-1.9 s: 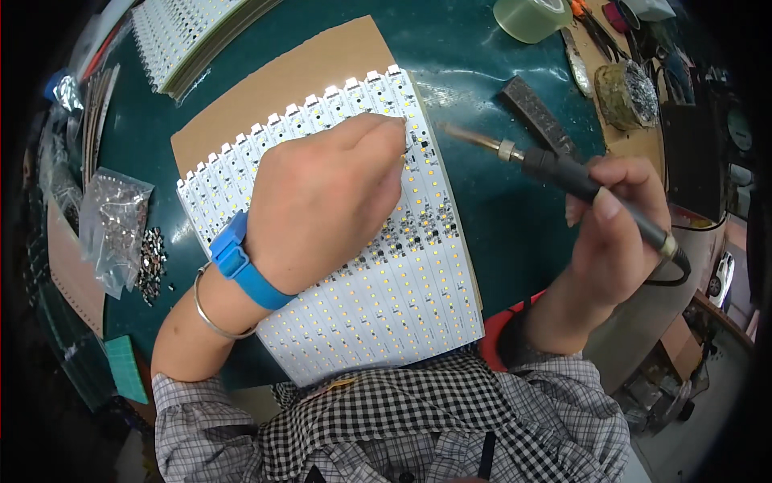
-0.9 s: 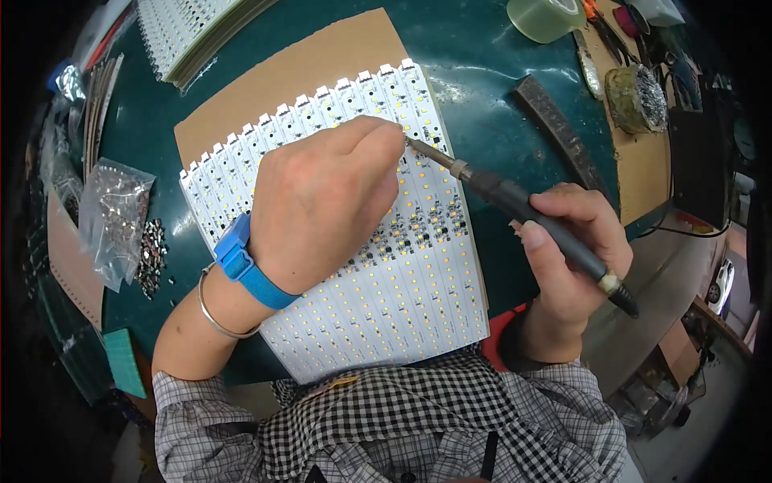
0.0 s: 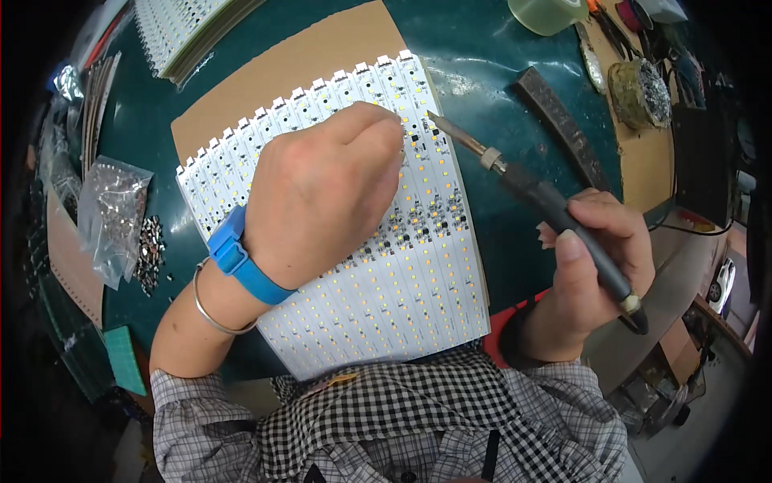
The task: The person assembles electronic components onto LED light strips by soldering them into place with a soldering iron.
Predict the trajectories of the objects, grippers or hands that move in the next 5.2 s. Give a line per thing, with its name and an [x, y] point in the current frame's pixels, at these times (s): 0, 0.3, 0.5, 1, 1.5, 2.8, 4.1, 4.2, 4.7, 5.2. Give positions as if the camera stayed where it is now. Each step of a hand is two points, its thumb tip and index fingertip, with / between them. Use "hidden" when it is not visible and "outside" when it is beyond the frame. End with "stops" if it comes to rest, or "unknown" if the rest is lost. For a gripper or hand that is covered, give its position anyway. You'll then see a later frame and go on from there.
black-handled soldering iron: [543, 200] [538, 210] [531, 215] [502, 209] [491, 210] [488, 216] [494, 214] [523, 200] [703, 200] [552, 232]
left hand: [387, 161]/[386, 152] [383, 159]/[378, 151] [357, 162]/[354, 152] [362, 163]/[368, 137] [365, 160]/[367, 145] [342, 175]/[343, 153] [344, 173]/[345, 157] [343, 173]/[344, 158] [342, 173]/[339, 162] [341, 172]/[329, 169]
right hand: [551, 236]/[574, 206] [553, 245]/[573, 212] [543, 247]/[564, 214] [504, 233]/[527, 206] [495, 237]/[517, 206] [492, 243]/[516, 213] [499, 247]/[524, 213] [541, 239]/[564, 205] [690, 212]/[699, 206] [571, 268]/[590, 232]

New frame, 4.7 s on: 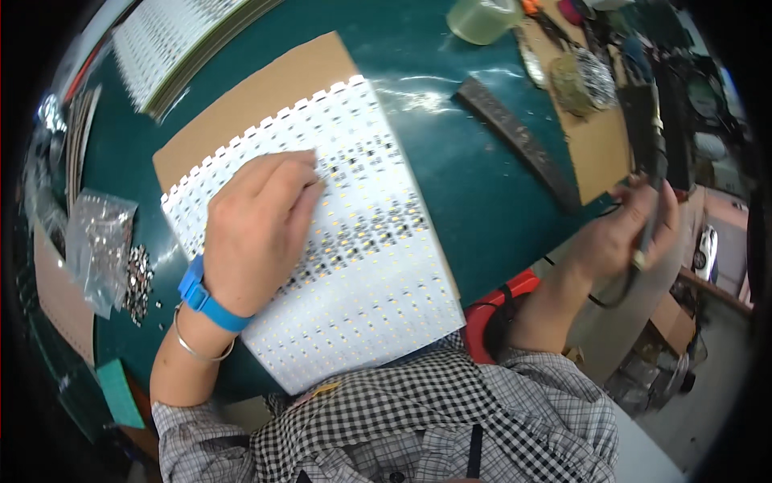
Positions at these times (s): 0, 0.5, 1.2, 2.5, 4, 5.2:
black-handled soldering iron: [659, 167] [506, 216] [435, 212] [416, 218] [402, 232] [389, 235]
left hand: [313, 188]/[310, 177] [313, 187]/[302, 184] [317, 182]/[313, 177] [296, 199]/[293, 179] [272, 207]/[267, 201] [281, 212]/[277, 206]
right hand: [647, 181]/[656, 174] [529, 245]/[541, 210] [443, 233]/[458, 204] [426, 244]/[439, 212] [414, 264]/[424, 228] [399, 268]/[411, 235]

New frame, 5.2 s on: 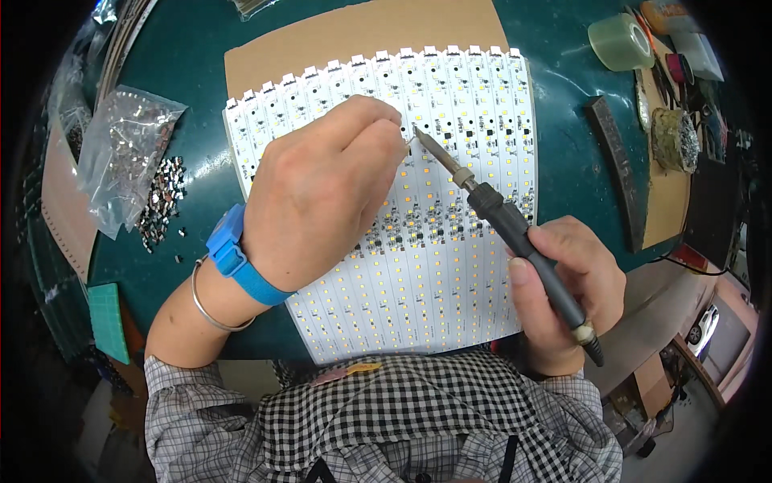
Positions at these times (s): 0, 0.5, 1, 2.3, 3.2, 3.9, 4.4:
black-handled soldering iron: [509, 226] [646, 214] [693, 228] [499, 223] [530, 227] [482, 226] [476, 223]
left hand: [382, 161]/[387, 153] [387, 159]/[392, 146] [328, 157]/[321, 153] [359, 153]/[361, 149] [363, 159]/[364, 150] [343, 166]/[342, 152] [343, 165]/[339, 150]
right hand: [504, 262]/[538, 234] [661, 266]/[672, 240] [688, 265]/[695, 248] [502, 258]/[528, 233] [527, 276]/[560, 246] [487, 267]/[514, 238] [481, 263]/[506, 233]

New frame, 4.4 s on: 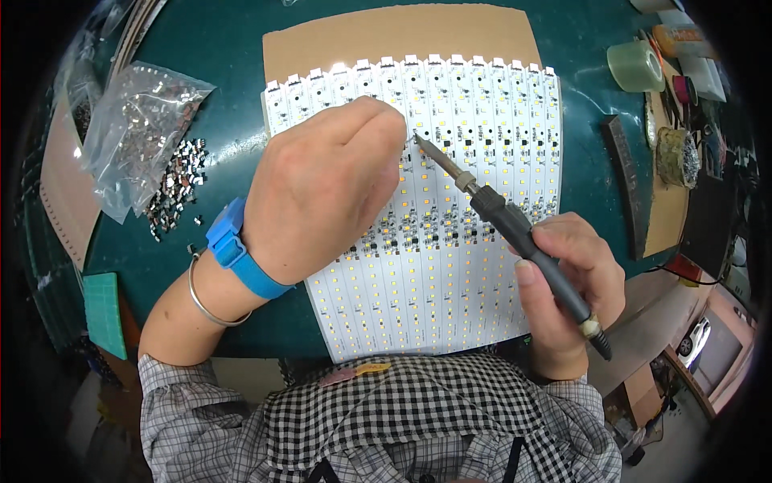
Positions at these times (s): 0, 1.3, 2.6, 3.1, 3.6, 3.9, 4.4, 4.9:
black-handled soldering iron: [510, 225] [644, 209] [498, 233] [491, 230] [485, 231] [480, 232] [478, 233] [704, 226]
left hand: [383, 160]/[387, 145] [383, 162]/[390, 152] [359, 155]/[360, 150] [362, 156]/[364, 150] [365, 155]/[367, 149] [368, 157]/[372, 150] [369, 158]/[369, 151] [366, 168]/[370, 155]
right hand: [512, 262]/[539, 234] [657, 264]/[667, 232] [495, 267]/[527, 244] [488, 262]/[520, 238] [485, 263]/[509, 245] [478, 267]/[503, 249] [478, 270]/[506, 250] [695, 265]/[703, 252]

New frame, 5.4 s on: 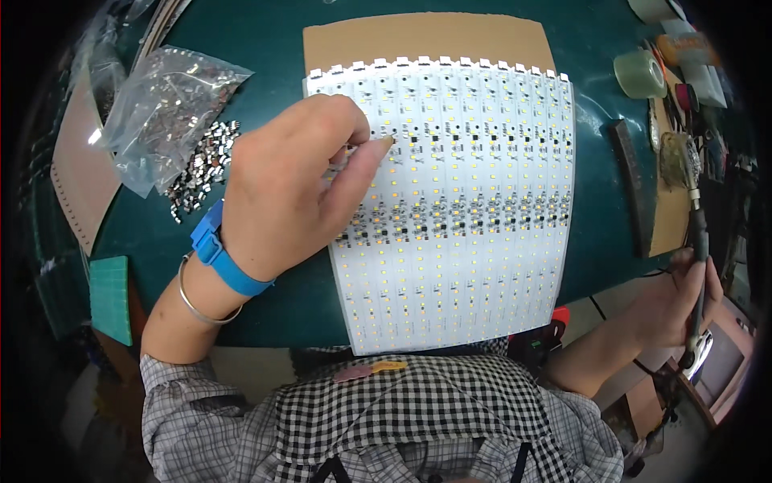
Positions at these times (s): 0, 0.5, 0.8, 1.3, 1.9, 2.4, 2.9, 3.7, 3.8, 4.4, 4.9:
black-handled soldering iron: [698, 229] [513, 222] [503, 220] [495, 218] [485, 224] [549, 231] [477, 218] [467, 222] [480, 219] [696, 220] [557, 244]
left hand: [362, 151]/[361, 144] [379, 152]/[379, 148] [380, 155]/[379, 148] [379, 152]/[379, 145] [384, 152]/[388, 143] [366, 156]/[366, 147] [362, 163]/[361, 145] [365, 150]/[364, 144] [365, 151]/[363, 144] [348, 153]/[340, 148] [328, 153]/[329, 148]
right hand: [700, 268]/[708, 255] [511, 260]/[544, 235] [501, 253]/[532, 227] [496, 250]/[524, 224] [482, 262]/[508, 239] [538, 275]/[584, 239] [473, 257]/[502, 229] [467, 261]/[491, 234] [478, 261]/[508, 231] [691, 220]/[701, 222] [570, 312]/[608, 266]

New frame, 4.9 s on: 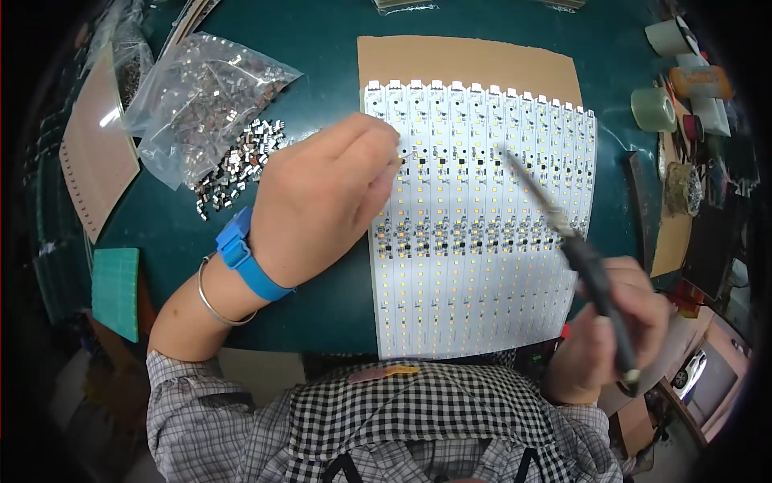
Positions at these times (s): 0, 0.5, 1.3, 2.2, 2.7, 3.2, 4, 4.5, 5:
black-handled soldering iron: [584, 262] [496, 244] [485, 248] [547, 251] [481, 240] [475, 238] [465, 243] [581, 237] [699, 249]
left hand: [378, 162]/[383, 159] [390, 167]/[391, 161] [392, 170]/[396, 160] [390, 168]/[394, 161] [368, 164]/[368, 158] [372, 167]/[372, 161] [374, 168]/[375, 160] [373, 172]/[373, 162] [351, 169]/[355, 159]
right hand: [592, 320]/[626, 281] [497, 283]/[520, 255] [477, 291]/[502, 261] [539, 299]/[579, 264] [482, 286]/[509, 252] [477, 277]/[498, 250] [460, 292]/[484, 259] [586, 290]/[616, 260] [685, 250]/[697, 253]

